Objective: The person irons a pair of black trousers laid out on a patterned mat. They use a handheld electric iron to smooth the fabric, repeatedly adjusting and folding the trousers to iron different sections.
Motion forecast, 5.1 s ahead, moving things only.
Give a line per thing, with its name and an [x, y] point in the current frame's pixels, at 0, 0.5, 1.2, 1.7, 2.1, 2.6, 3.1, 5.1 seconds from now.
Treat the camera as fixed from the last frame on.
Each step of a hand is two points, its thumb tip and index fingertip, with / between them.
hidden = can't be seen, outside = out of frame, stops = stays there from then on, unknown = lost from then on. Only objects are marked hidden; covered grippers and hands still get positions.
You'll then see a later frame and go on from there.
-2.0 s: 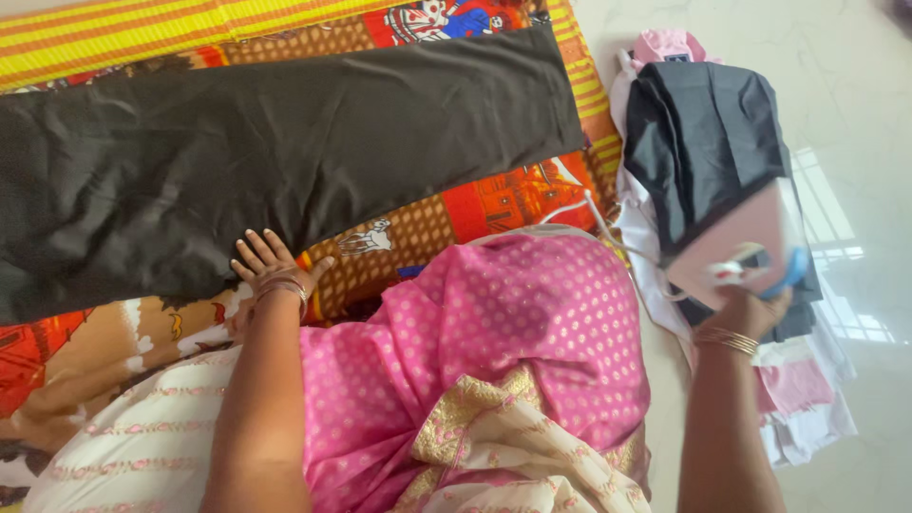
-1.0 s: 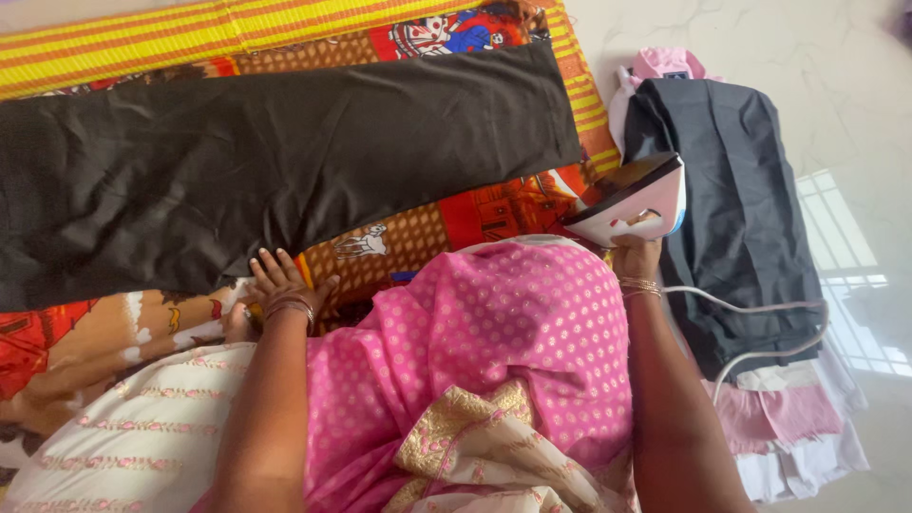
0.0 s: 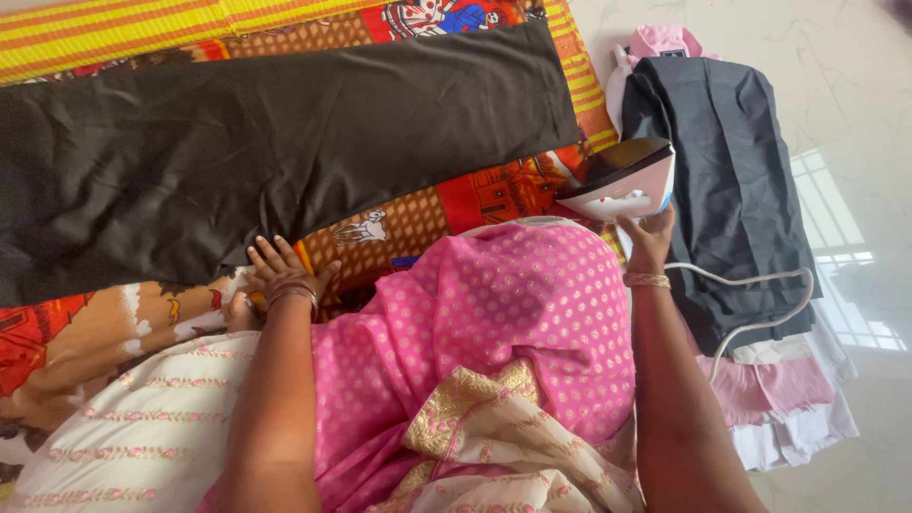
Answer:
black trousers: [228, 160] [228, 160] [199, 164] [186, 187] [231, 216] [229, 223] [236, 212] [207, 46]
pink and blue electric iron: [627, 182] [610, 189] stops
left hand: [340, 262]/[274, 236] [338, 256]/[270, 238] [339, 96]/[312, 59] [321, 132]/[325, 134] [325, 262]/[335, 264] [300, 270]/[312, 264] [281, 252]/[289, 250] outside
right hand: [621, 223]/[653, 199] [534, 152]/[543, 138] [402, 176]/[405, 149] [396, 170]/[398, 126] [406, 236]/[389, 210] [482, 165]/[501, 121] [481, 170]/[491, 154] [590, 86]/[582, 78]

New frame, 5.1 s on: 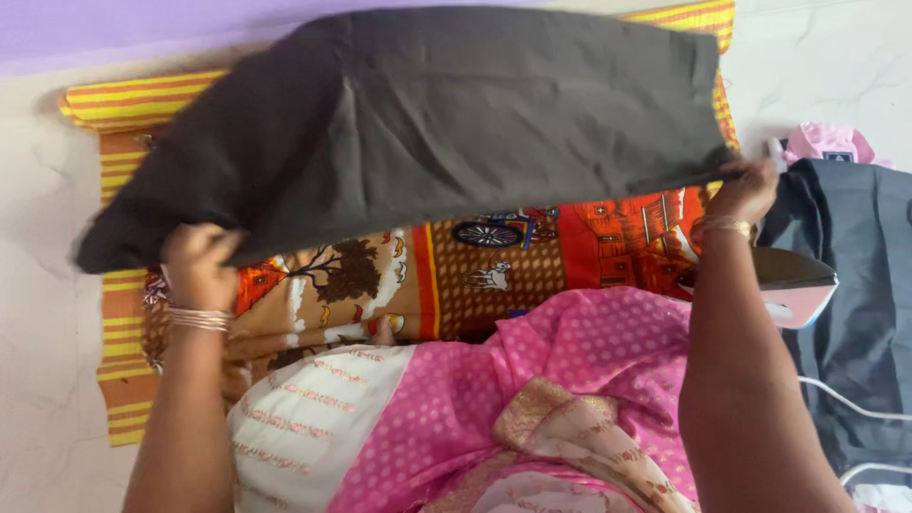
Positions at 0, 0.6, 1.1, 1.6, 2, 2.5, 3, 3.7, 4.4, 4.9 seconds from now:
black trousers: [413, 121] [423, 206] [423, 211] [418, 120] [430, 198] [431, 205] [413, 212] [395, 213] stops
pink and blue electric iron: [787, 285] [787, 285] [787, 285] [787, 285] [787, 285] [787, 285] [787, 285] [700, 245] [597, 181] [560, 218]
left hand: [219, 264]/[235, 241] [261, 285]/[260, 251] [86, 269]/[85, 252] [71, 254]/[69, 228] [257, 320]/[268, 295] [275, 325]/[273, 307] [431, 279]/[417, 243] [458, 280]/[431, 251] [458, 280]/[452, 249] [459, 279]/[453, 249]
right hand: [744, 171]/[737, 162] [681, 214]/[680, 201] [830, 192]/[854, 171] [832, 67]/[860, 47] [690, 208]/[698, 191] [699, 216]/[708, 197] [846, 301]/outside [712, 260]/[746, 251] [616, 193]/[614, 152] [577, 227]/[572, 185]

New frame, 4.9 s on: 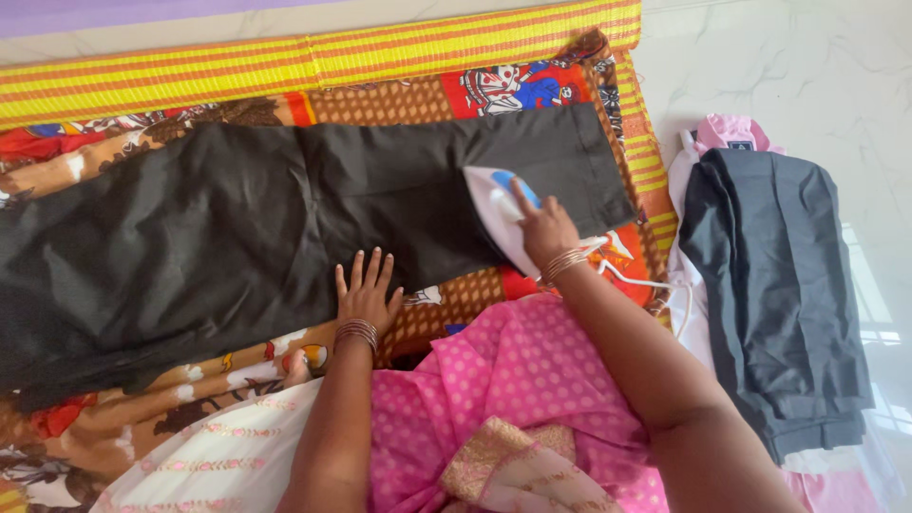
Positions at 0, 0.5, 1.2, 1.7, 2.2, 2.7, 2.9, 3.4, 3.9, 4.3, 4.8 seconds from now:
pink and blue electric iron: [504, 214] [580, 183] [552, 149] [584, 169] [599, 154] [621, 150] [625, 144] [596, 203] [580, 142] [554, 212] [547, 142]
right hand: [523, 224]/[516, 179] [591, 188]/[599, 141] [571, 163]/[568, 115] [599, 182]/[608, 133] [619, 166]/[628, 113] [641, 162]/[653, 112] [643, 154]/[657, 103] [629, 218]/[630, 170] [612, 156]/[615, 103] [595, 228]/[592, 180] [578, 154]/[574, 102]

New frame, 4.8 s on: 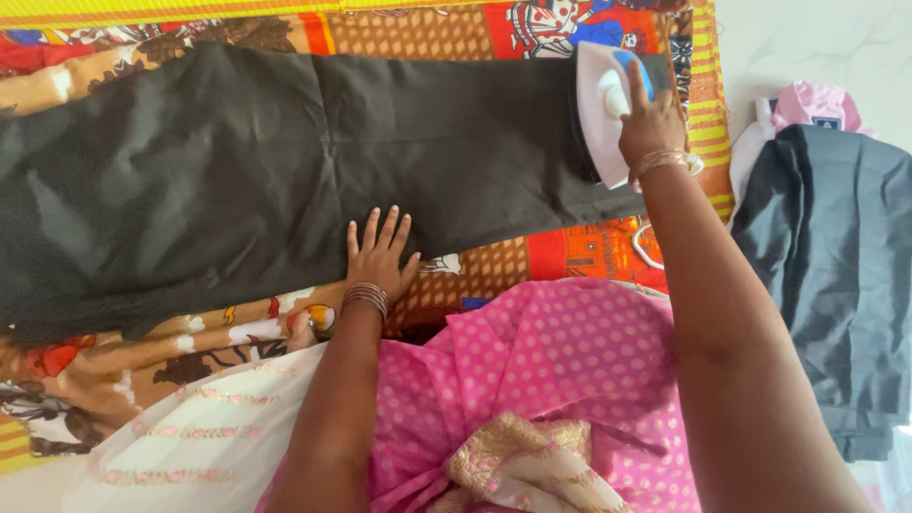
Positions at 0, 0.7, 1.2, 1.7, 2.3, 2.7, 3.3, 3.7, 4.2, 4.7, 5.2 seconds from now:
pink and blue electric iron: [610, 105] [542, 124] [499, 219] [458, 106] [445, 221] [392, 125] [601, 140] [567, 180] [643, 150] [529, 186] [598, 184]
left hand: [415, 255]/[406, 215] [417, 257]/[407, 217] [416, 257]/[403, 216] [414, 259]/[399, 218] [408, 246]/[373, 209] [403, 246]/[370, 210] stops
right hand: [624, 124]/[633, 63] [565, 140]/[556, 85] [533, 226]/[504, 188] [491, 116]/[465, 60] [489, 223]/[446, 193] [433, 136]/[390, 84] [607, 153]/[623, 94] [591, 198]/[592, 145] [649, 166]/[674, 107] [557, 206]/[550, 152] [608, 201]/[617, 145]

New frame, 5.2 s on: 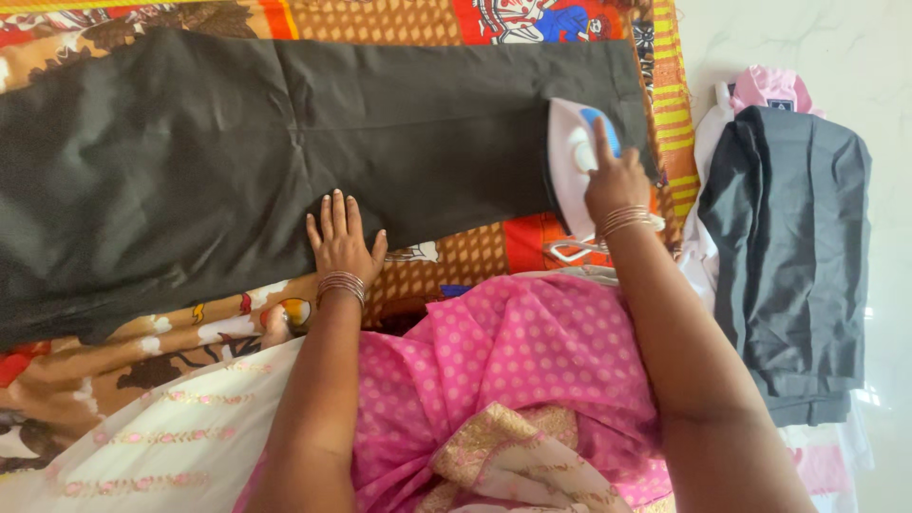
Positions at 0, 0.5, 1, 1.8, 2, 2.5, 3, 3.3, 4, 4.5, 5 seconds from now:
pink and blue electric iron: [580, 160] [594, 112] [500, 153] [562, 108] [437, 160] [585, 81] [460, 173] [481, 146] [454, 160] [331, 146] [297, 190]
left hand: [381, 232]/[348, 197] [380, 232]/[345, 198] [381, 233]/[346, 199] [380, 231]/[345, 196] [380, 231]/[345, 197] [377, 232]/[344, 198] [378, 232]/[345, 197] [386, 241]/[349, 198] [209, 284]/[180, 275] [187, 268]/[162, 273] [165, 251]/[142, 265]
right hand: [591, 177]/[598, 118] [614, 132]/[616, 71] [532, 168]/[514, 117] [581, 128]/[579, 68] [479, 172]/[438, 134] [597, 101]/[602, 43] [506, 188]/[469, 147] [515, 156]/[502, 140] [475, 171]/[460, 116] [369, 154]/[319, 101] [343, 186]/[279, 157]

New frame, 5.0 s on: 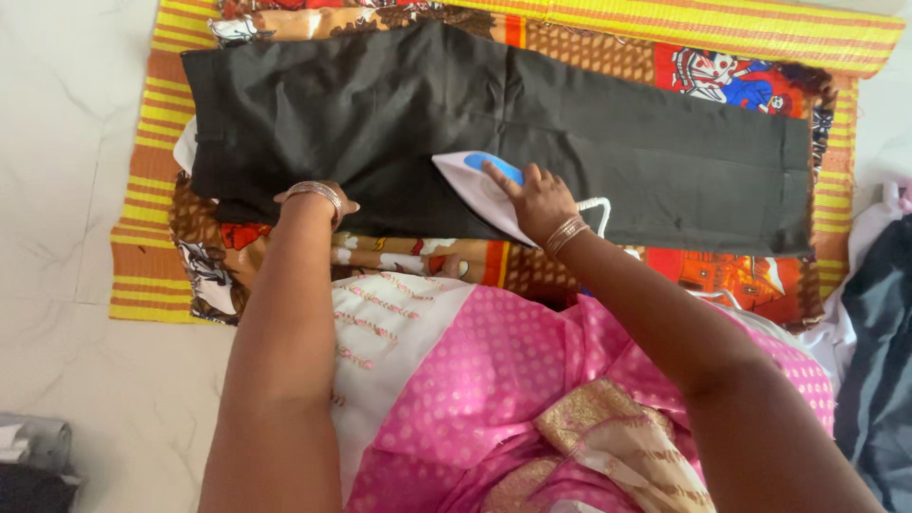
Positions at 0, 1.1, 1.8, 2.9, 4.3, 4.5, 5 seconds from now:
pink and blue electric iron: [487, 190] [441, 89] [395, 141] [563, 137] [674, 168] [641, 229] [775, 225]
left hand: [358, 208]/[332, 214] [323, 201]/[295, 191] [321, 216]/[275, 182] [317, 222]/[247, 169] [288, 231]/[264, 162] [312, 224]/[295, 167] [471, 257]/[443, 194]
right hand: [523, 198]/[488, 160] [462, 102]/[440, 47] [423, 144]/[389, 108] [573, 159]/[579, 104] [681, 189]/[707, 138] [657, 246]/[668, 197] [774, 236]/[819, 190]

